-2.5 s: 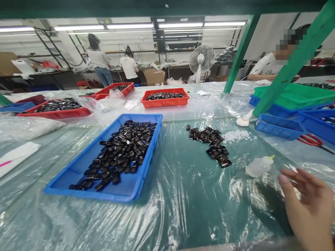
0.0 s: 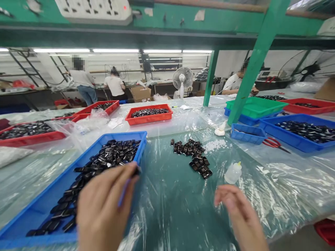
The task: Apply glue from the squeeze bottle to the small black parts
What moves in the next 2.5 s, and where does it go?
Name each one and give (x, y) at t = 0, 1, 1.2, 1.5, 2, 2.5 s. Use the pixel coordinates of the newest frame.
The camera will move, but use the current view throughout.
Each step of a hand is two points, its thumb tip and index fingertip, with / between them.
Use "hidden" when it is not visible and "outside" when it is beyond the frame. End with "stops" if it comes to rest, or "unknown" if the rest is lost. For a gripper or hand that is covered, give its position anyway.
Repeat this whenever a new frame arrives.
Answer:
translucent glue squeeze bottle: (233, 173) (232, 176) (231, 177) (233, 179) (234, 181) (244, 181)
pile of small black parts: (194, 155) (187, 157) (183, 163) (182, 167) (184, 172) (184, 172)
left hand: (134, 182)/(136, 164) (195, 153)/(194, 146) (188, 153)/(186, 151) (178, 145)/(176, 140) (179, 162)/(181, 158) (190, 194)/(189, 192)
right hand: (223, 191)/(217, 189) (231, 173)/(225, 168) (229, 173)/(224, 169) (232, 175)/(225, 172) (229, 179)/(225, 171) (239, 178)/(241, 174)

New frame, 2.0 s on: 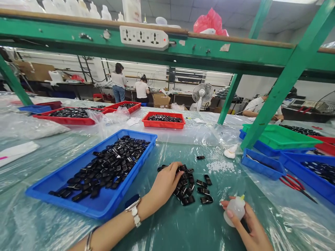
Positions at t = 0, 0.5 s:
translucent glue squeeze bottle: (235, 211) (247, 214)
left hand: (181, 172)/(183, 168) (184, 207)/(184, 205)
right hand: (229, 205)/(227, 197) (240, 207)/(245, 205)

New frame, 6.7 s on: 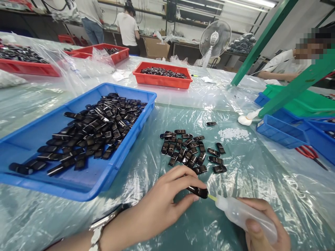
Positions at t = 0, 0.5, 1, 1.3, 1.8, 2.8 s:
small black plastic part: (198, 191) (197, 191) (178, 162) (178, 162) (181, 165) (199, 192)
left hand: (196, 196)/(209, 190) (196, 196)/(209, 189) (184, 165)/(189, 157) (180, 164)/(187, 158) (183, 167)/(190, 161) (191, 192)/(209, 190)

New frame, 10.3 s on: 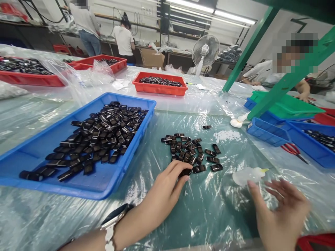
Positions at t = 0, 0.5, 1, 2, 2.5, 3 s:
small black plastic part: (185, 172) (185, 173) (188, 172) (193, 179) hidden hidden
left hand: (186, 175)/(193, 168) (185, 175)/(194, 170) (186, 176)/(194, 170) (190, 181)/(200, 174) (194, 193)/(203, 183) (164, 165)/(180, 151)
right hand: (242, 183)/(264, 175) (190, 191)/(182, 193) (193, 188)/(185, 191) (202, 176)/(197, 180) (200, 180)/(190, 180) unknown

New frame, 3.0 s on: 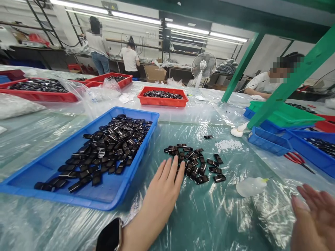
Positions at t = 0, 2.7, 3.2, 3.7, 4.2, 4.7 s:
translucent glue squeeze bottle: (251, 186) hidden (251, 218) (251, 216) (250, 213) (251, 210)
small black plastic part: hidden (207, 212) (206, 211) (207, 210) (205, 209) (208, 200)
left hand: (169, 176)/(184, 161) (216, 223)/(209, 208) (218, 222)/(210, 208) (219, 223)/(211, 209) (216, 220)/(210, 208) (198, 203)/(214, 198)

